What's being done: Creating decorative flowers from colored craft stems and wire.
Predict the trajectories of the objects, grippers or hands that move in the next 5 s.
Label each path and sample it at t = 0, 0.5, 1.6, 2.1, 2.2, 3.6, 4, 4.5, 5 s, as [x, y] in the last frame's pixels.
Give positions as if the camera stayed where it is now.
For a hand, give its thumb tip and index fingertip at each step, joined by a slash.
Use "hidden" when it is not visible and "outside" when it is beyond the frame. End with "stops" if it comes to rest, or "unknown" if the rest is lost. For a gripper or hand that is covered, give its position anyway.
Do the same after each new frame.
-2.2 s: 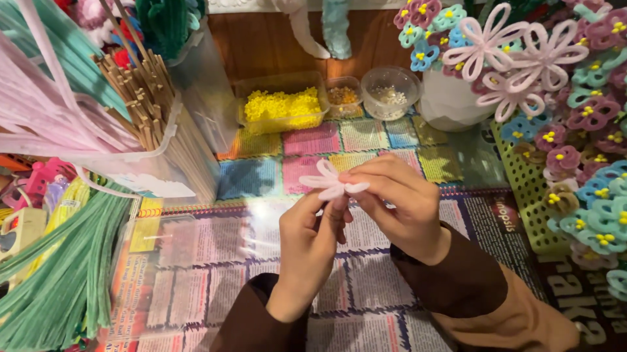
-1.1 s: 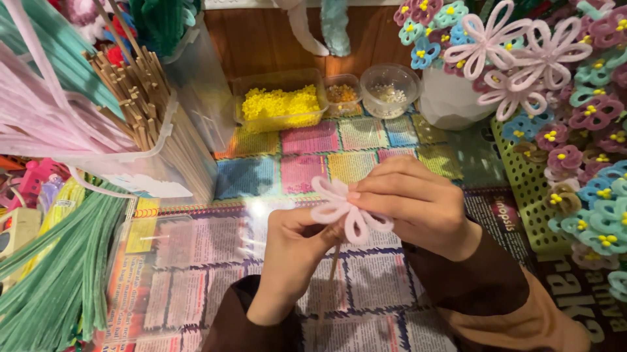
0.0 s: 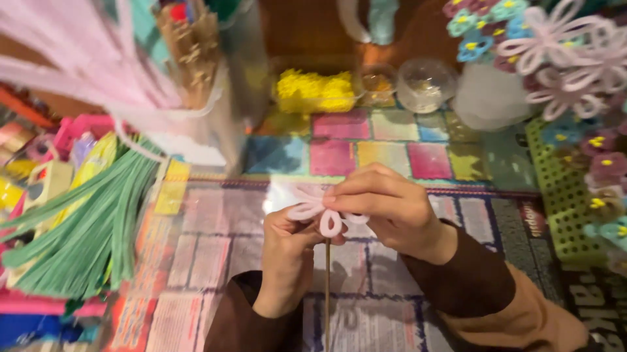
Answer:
pink pipe-cleaner flower on a wooden stick: [327, 207] [233, 269] [259, 265] [291, 244] [302, 238] [383, 181] [374, 186] [397, 243] [433, 262]
green pipe cleaner: hidden hidden [113, 227] [166, 181] [196, 170] [487, 187] [476, 184] [427, 207] [517, 187]
left hand: [330, 228]/[333, 214] [236, 292]/[243, 276] [259, 285]/[269, 272] [289, 263]/[299, 250] [301, 257]/[310, 244] [371, 194]/[380, 194] [366, 198]/[376, 196] [385, 239]/[399, 242] [425, 262]/[429, 272]
right hand: [349, 206]/[333, 200] [177, 238]/[141, 228] [133, 210]/[120, 215] [173, 176]/[163, 172] [209, 163]/[204, 157] [407, 198]/[414, 193] [406, 199]/[407, 197] [417, 218]/[412, 221] [425, 221]/[429, 215]

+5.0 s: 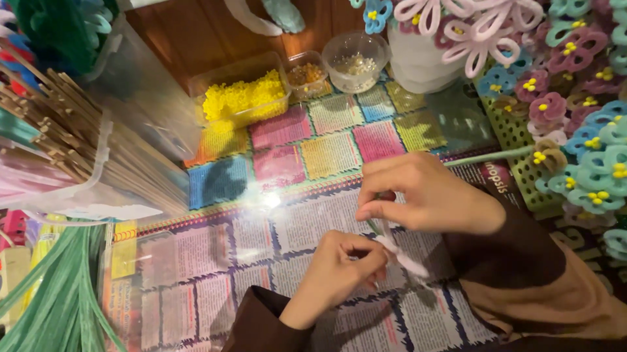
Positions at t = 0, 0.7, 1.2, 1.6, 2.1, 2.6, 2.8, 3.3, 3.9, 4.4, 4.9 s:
pink pipe-cleaner flower on a wooden stick: [396, 252] [285, 187] [310, 189] [298, 187] [283, 201] [302, 215] [316, 217] [398, 247] [384, 235] [292, 193] [311, 193]
green pipe cleaner: [453, 163] [357, 204] [359, 229] [359, 218] [356, 202] [343, 210] [344, 206] [354, 230] [353, 199] [356, 194] [347, 236]
left hand: [386, 255]/[394, 263] [276, 202]/[289, 199] [307, 202]/[312, 196] [288, 202]/[296, 194] [272, 216]/[281, 213] [289, 231]/[300, 238] [305, 231]/[314, 235] [386, 256]/[395, 270] [370, 249]/[377, 241] [292, 211]/[298, 203] [304, 203]/[308, 198]
right hand: [367, 220]/[371, 212] [333, 212]/[343, 207] [338, 232]/[340, 224] [343, 218]/[346, 215] [334, 204]/[341, 206] [332, 231]/[335, 235] [332, 213]/[333, 219] [349, 224]/[346, 219] [356, 195]/[352, 185] [350, 205]/[346, 197] [361, 249]/[353, 233]

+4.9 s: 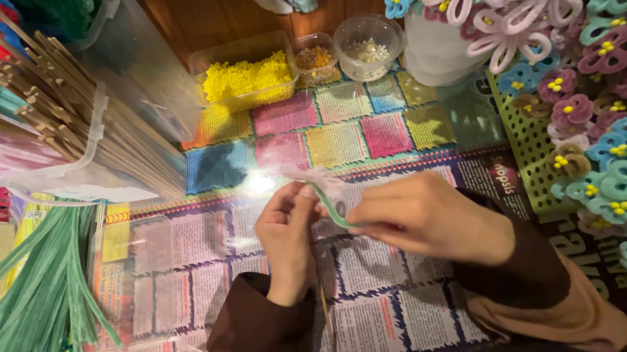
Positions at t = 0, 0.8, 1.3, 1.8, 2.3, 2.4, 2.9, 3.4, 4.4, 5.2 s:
pink pipe-cleaner flower on a wooden stick: [312, 180] [306, 186] [310, 180] [312, 179] [318, 177] [323, 179] [326, 184] [331, 192] [333, 204] [334, 204]
green pipe cleaner: [351, 225] [363, 186] [346, 250] [353, 236] [398, 179] [395, 180] [382, 184] [382, 199] [384, 204] [384, 210]
left hand: [305, 190]/[308, 185] [296, 194]/[300, 184] [301, 195]/[300, 186] [306, 195]/[305, 185] [307, 196]/[314, 193] [311, 197]/[318, 193] [325, 202]/[338, 194] [325, 204]/[337, 200] [334, 212]/[338, 205] [336, 214]/[342, 207]
right hand: [364, 239]/[356, 222] [363, 192]/[361, 186] [340, 220]/[329, 213] [337, 201]/[330, 200] [368, 202]/[345, 172] [355, 201]/[340, 165] [346, 186]/[337, 175] [345, 200]/[336, 181] [350, 206]/[342, 196] [345, 208]/[341, 200]

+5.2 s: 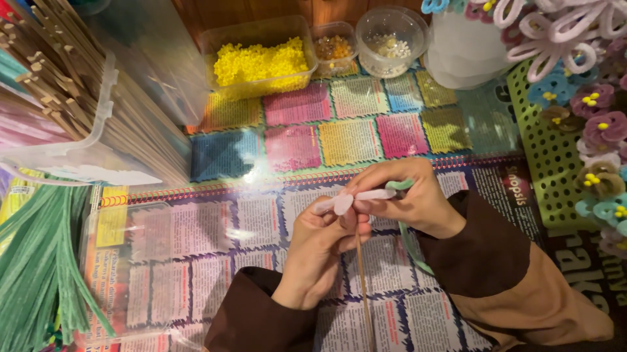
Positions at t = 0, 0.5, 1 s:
pink pipe-cleaner flower on a wooden stick: [349, 199] [350, 195] [338, 183]
green pipe cleaner: [403, 210] [403, 205] [394, 188]
left hand: [350, 210]/[355, 203] [346, 205]/[361, 198] [333, 202]/[341, 199]
right hand: [362, 205]/[358, 196] [363, 197]/[359, 189] [382, 185]/[386, 181]

